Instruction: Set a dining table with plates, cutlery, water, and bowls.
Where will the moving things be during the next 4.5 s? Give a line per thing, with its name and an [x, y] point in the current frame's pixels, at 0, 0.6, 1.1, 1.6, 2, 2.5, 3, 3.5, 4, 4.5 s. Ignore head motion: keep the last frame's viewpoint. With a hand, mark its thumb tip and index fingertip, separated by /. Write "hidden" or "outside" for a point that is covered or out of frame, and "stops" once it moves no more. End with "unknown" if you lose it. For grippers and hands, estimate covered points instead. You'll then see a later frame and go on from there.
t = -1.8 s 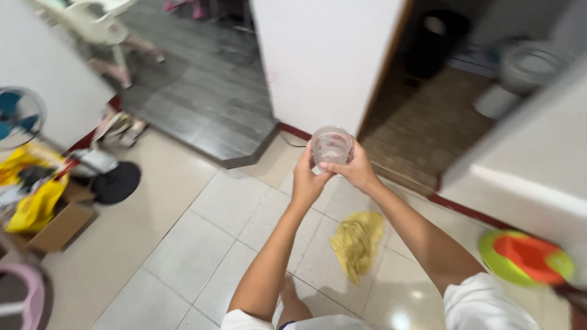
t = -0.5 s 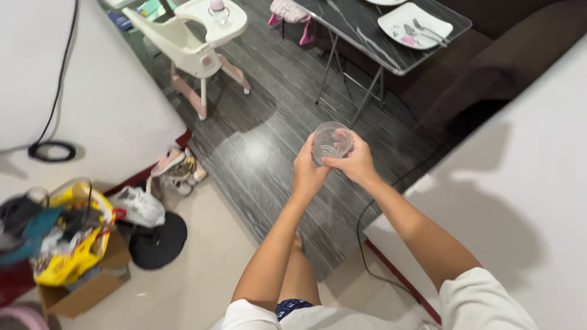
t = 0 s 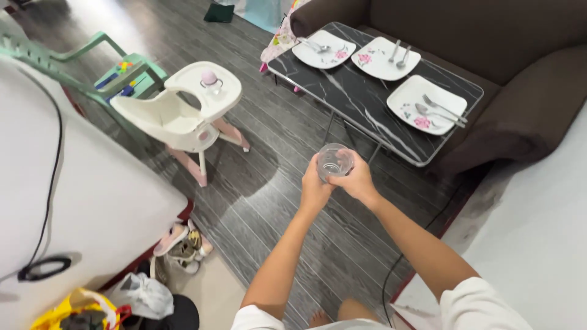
clear drinking glass: [335, 162] [335, 85] [338, 78] [339, 84] [342, 79] [342, 79] hidden hidden hidden hidden
left hand: [339, 178]/[324, 152] [338, 98]/[329, 74] [332, 88]/[332, 70] [329, 93]/[334, 76] [337, 71]/[338, 51] [432, 102]/[452, 77] outside outside unknown
right hand: [327, 177]/[339, 150] [331, 95]/[340, 79] [331, 80]/[344, 70] [331, 86]/[347, 77] [340, 91]/[368, 82] [497, 162]/[512, 165] outside outside unknown

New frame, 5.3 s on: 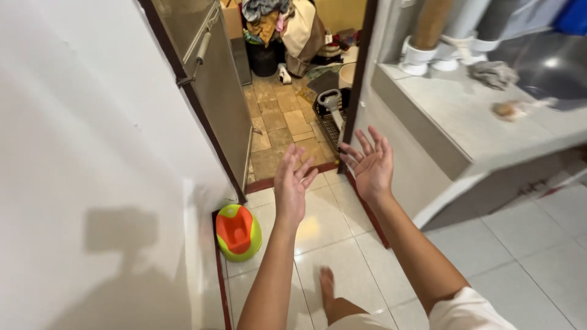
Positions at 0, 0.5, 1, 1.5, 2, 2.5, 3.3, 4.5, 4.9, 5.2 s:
white cup with blue pattern: hidden hidden [122, 9] [122, 9] [122, 9] [122, 9] [122, 9] [123, 11] [117, 11] [97, 7]
metal spoon: hidden hidden hidden hidden hidden hidden hidden [130, 17] [120, 4] [122, 11]
left hand: [290, 159]/[293, 146] [260, 65]/[266, 61] [255, 21]/[261, 20] [252, 3]/[256, 4] outside outside outside [131, 13]/[115, 8] [123, 8]/[111, 10] [104, 4]/[90, 5]
right hand: [384, 139]/[367, 127] [329, 49]/[322, 46] [310, 16]/[306, 15] outside outside outside outside [132, 15]/[132, 14] [127, 0]/[128, 1] [130, 12]/[132, 15]

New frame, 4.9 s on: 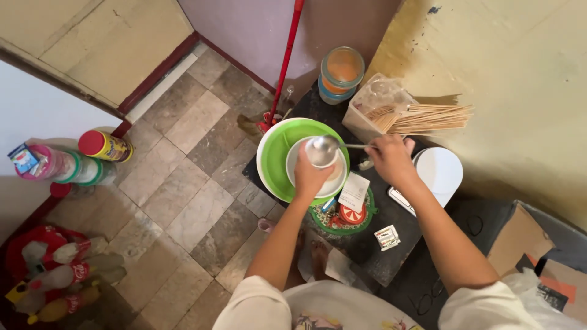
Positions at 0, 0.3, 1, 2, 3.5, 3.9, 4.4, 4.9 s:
white cup with blue pattern: [320, 153] [273, 145] [244, 158] [287, 141] [554, 288] outside outside outside
small beige bowl: [336, 171] [336, 171] [336, 171] [336, 171] outside outside outside outside
metal spoon: [343, 145] [339, 138] [282, 169] hidden hidden hidden hidden hidden
left hand: [337, 165]/[310, 140] [294, 152]/[259, 134] [263, 164]/[228, 147] [302, 155]/[276, 123] [545, 316]/[576, 267] outside outside outside
right hand: [367, 152]/[370, 150] [348, 166]/[347, 165] [276, 187]/[276, 191] [317, 184]/[320, 184] outside outside outside outside

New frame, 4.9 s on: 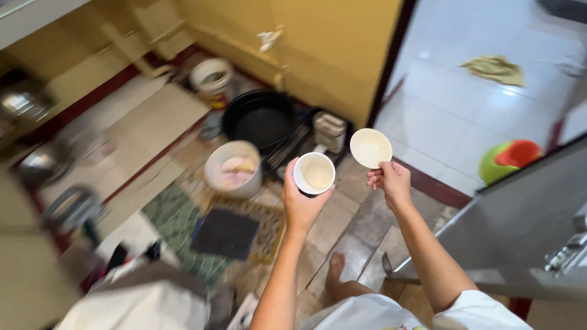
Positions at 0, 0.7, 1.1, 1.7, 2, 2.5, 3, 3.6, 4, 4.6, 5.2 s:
white cup with blue pattern: [314, 174] [434, 38] outside outside outside outside outside outside outside outside outside
small beige bowl: [371, 148] [476, 63] [508, 45] outside outside outside outside outside outside outside outside
left hand: [332, 185]/[295, 156] [439, 53]/[427, 25] [488, 11]/outside outside outside outside outside outside outside outside outside
right hand: [381, 162]/[376, 167] [477, 79]/[469, 82] [507, 58]/[498, 61] outside outside outside outside outside outside outside outside

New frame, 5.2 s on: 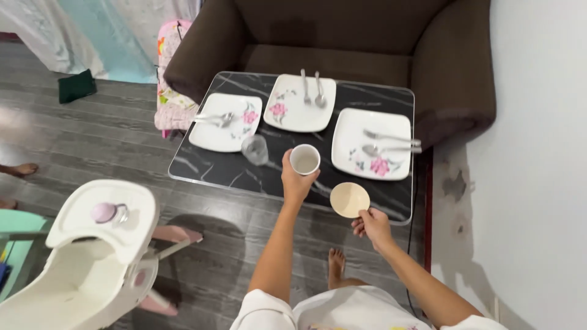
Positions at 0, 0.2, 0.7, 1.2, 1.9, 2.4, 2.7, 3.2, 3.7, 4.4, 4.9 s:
white cup with blue pattern: [305, 160] [308, 146] [311, 139] [312, 138] [311, 139] [312, 138] [312, 138] hidden hidden hidden hidden
small beige bowl: [349, 200] [350, 182] [357, 133] [358, 104] [359, 104] [361, 104] [361, 104] [361, 104] hidden hidden hidden
left hand: [319, 170]/[293, 150] [322, 155]/[297, 136] [322, 148]/[302, 129] [322, 145]/[304, 128] [321, 146]/[300, 128] [345, 119]/[317, 86] [421, 146]/[406, 93] outside outside unknown
right hand: [361, 210]/[356, 216] [361, 190]/[358, 197] [366, 142]/[362, 148] [365, 110]/[363, 116] [367, 109]/[368, 116] [387, 102]/[388, 98] [492, 159]/[491, 148] outside unknown

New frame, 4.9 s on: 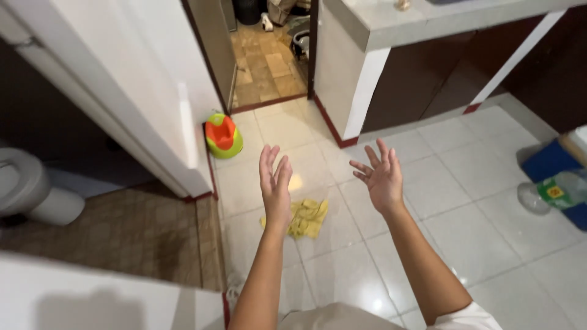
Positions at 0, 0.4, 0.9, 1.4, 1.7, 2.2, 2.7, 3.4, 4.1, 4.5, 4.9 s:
left hand: [284, 164]/[267, 145] [270, 90]/[259, 82] [257, 25]/[252, 22] outside outside outside outside outside outside outside outside
right hand: [394, 149]/[378, 139] [356, 78]/[346, 77] [322, 10]/[316, 14] outside outside outside outside outside outside outside outside

